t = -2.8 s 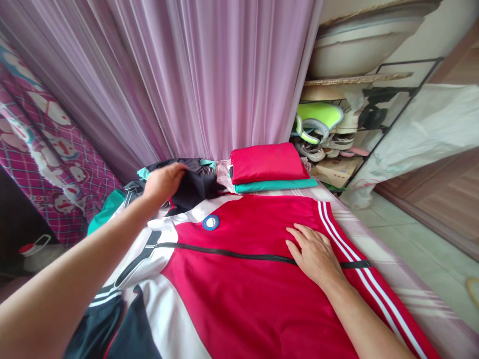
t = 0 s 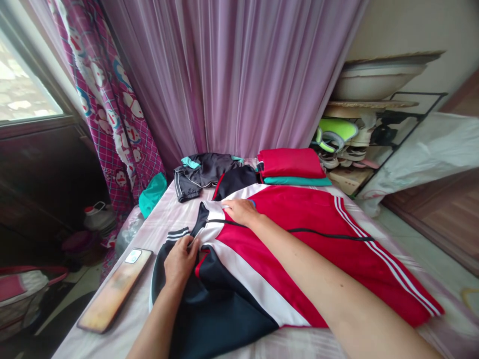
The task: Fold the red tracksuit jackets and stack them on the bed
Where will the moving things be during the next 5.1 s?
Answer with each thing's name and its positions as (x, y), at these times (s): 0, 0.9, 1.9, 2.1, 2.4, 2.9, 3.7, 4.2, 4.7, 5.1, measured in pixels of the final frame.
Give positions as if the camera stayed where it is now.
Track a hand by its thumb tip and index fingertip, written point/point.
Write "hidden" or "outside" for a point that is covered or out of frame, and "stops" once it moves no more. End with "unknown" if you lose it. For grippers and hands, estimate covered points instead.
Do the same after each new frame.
red, white and navy tracksuit jacket: (269, 242) (268, 244) (266, 239) (277, 255) (283, 258) (280, 234) (279, 238) (277, 235) (275, 240) (278, 244)
left hand: (197, 239)/(195, 245) (190, 237)/(185, 235) (169, 240)/(166, 227) (205, 234)/(203, 219) (247, 245)/(244, 223) (206, 253)/(210, 240) (211, 246)/(213, 240) (219, 253)/(215, 251) (212, 262)/(207, 254) (267, 293)/(268, 282)
right hand: (226, 209)/(221, 206) (208, 206)/(210, 199) (281, 251)/(270, 244) (263, 250)/(261, 219) (266, 236)/(265, 230) (314, 223)/(312, 229) (295, 277)/(293, 281) (403, 318)/(363, 294) (398, 319)/(395, 323) (354, 283)/(355, 291)

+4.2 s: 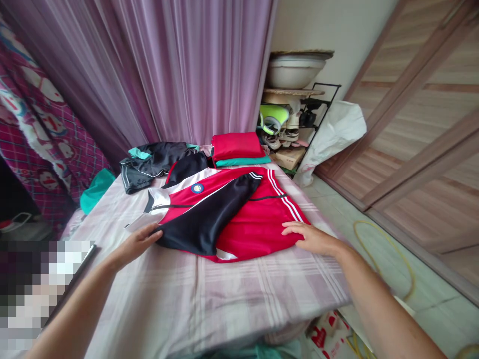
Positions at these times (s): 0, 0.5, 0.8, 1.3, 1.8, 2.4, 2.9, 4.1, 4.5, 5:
red, white and navy tracksuit jacket: (221, 207) (220, 211) (221, 213) (221, 213) (220, 214) (226, 216) (225, 217) (223, 209) stops
left hand: (165, 231)/(166, 232) (161, 242)/(159, 237) (206, 251)/(210, 244) (213, 225)/(210, 230) (209, 227)/(210, 230) (210, 231)/(211, 229) (210, 231)/(216, 225) (210, 227)/(214, 226) (205, 233)/(207, 227) (163, 242)/(163, 233)
right hand: (299, 243)/(280, 235) (295, 243)/(294, 247) (274, 229)/(275, 235) (270, 171)/(268, 175) (258, 177)/(259, 175) (261, 169)/(259, 166) (218, 171)/(220, 171) (259, 214)/(260, 204) (265, 222)/(264, 214) (286, 225)/(283, 218)

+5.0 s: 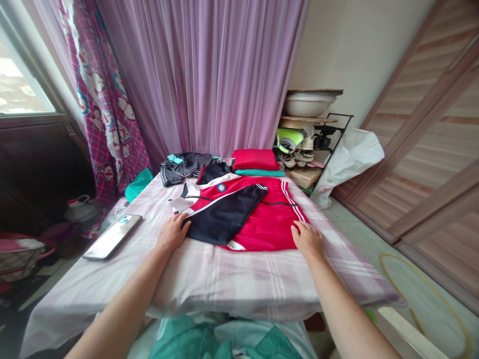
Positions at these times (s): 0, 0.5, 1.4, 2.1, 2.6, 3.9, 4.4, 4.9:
red, white and navy tracksuit jacket: (239, 207) hidden hidden (236, 217) hidden (235, 209) (233, 203) (232, 204)
right hand: (295, 227)/(292, 222) (294, 228)/(292, 223) (294, 230)/(294, 225) (294, 230)/(294, 225) (294, 232)/(293, 225) (293, 228)/(292, 222) (306, 242)/(295, 233) (299, 227)/(293, 229)

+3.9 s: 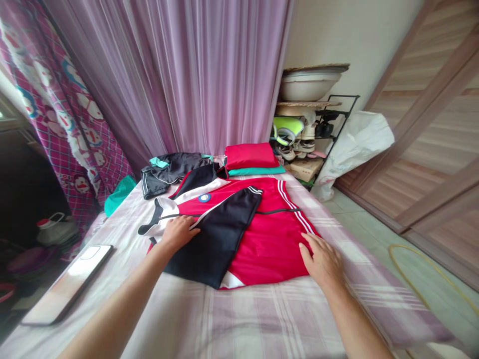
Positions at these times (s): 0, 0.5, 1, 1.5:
left hand: (198, 228)/(196, 224) (157, 212)/(154, 206) (208, 260)/(214, 244) (208, 291)/(202, 286)
right hand: (303, 243)/(300, 233) (320, 260)/(305, 247) (311, 243)/(302, 242) (316, 258)/(309, 266)

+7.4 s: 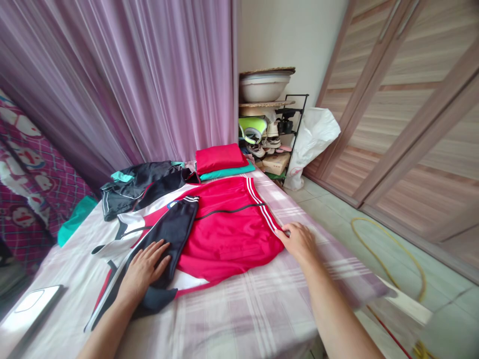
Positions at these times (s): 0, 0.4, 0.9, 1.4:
left hand: (167, 258)/(168, 244) (167, 256)/(167, 244) (167, 256)/(169, 244) (124, 256)/(124, 247)
right hand: (279, 230)/(281, 232) (274, 231)/(275, 230) (286, 219)/(283, 229) (282, 225)/(281, 226)

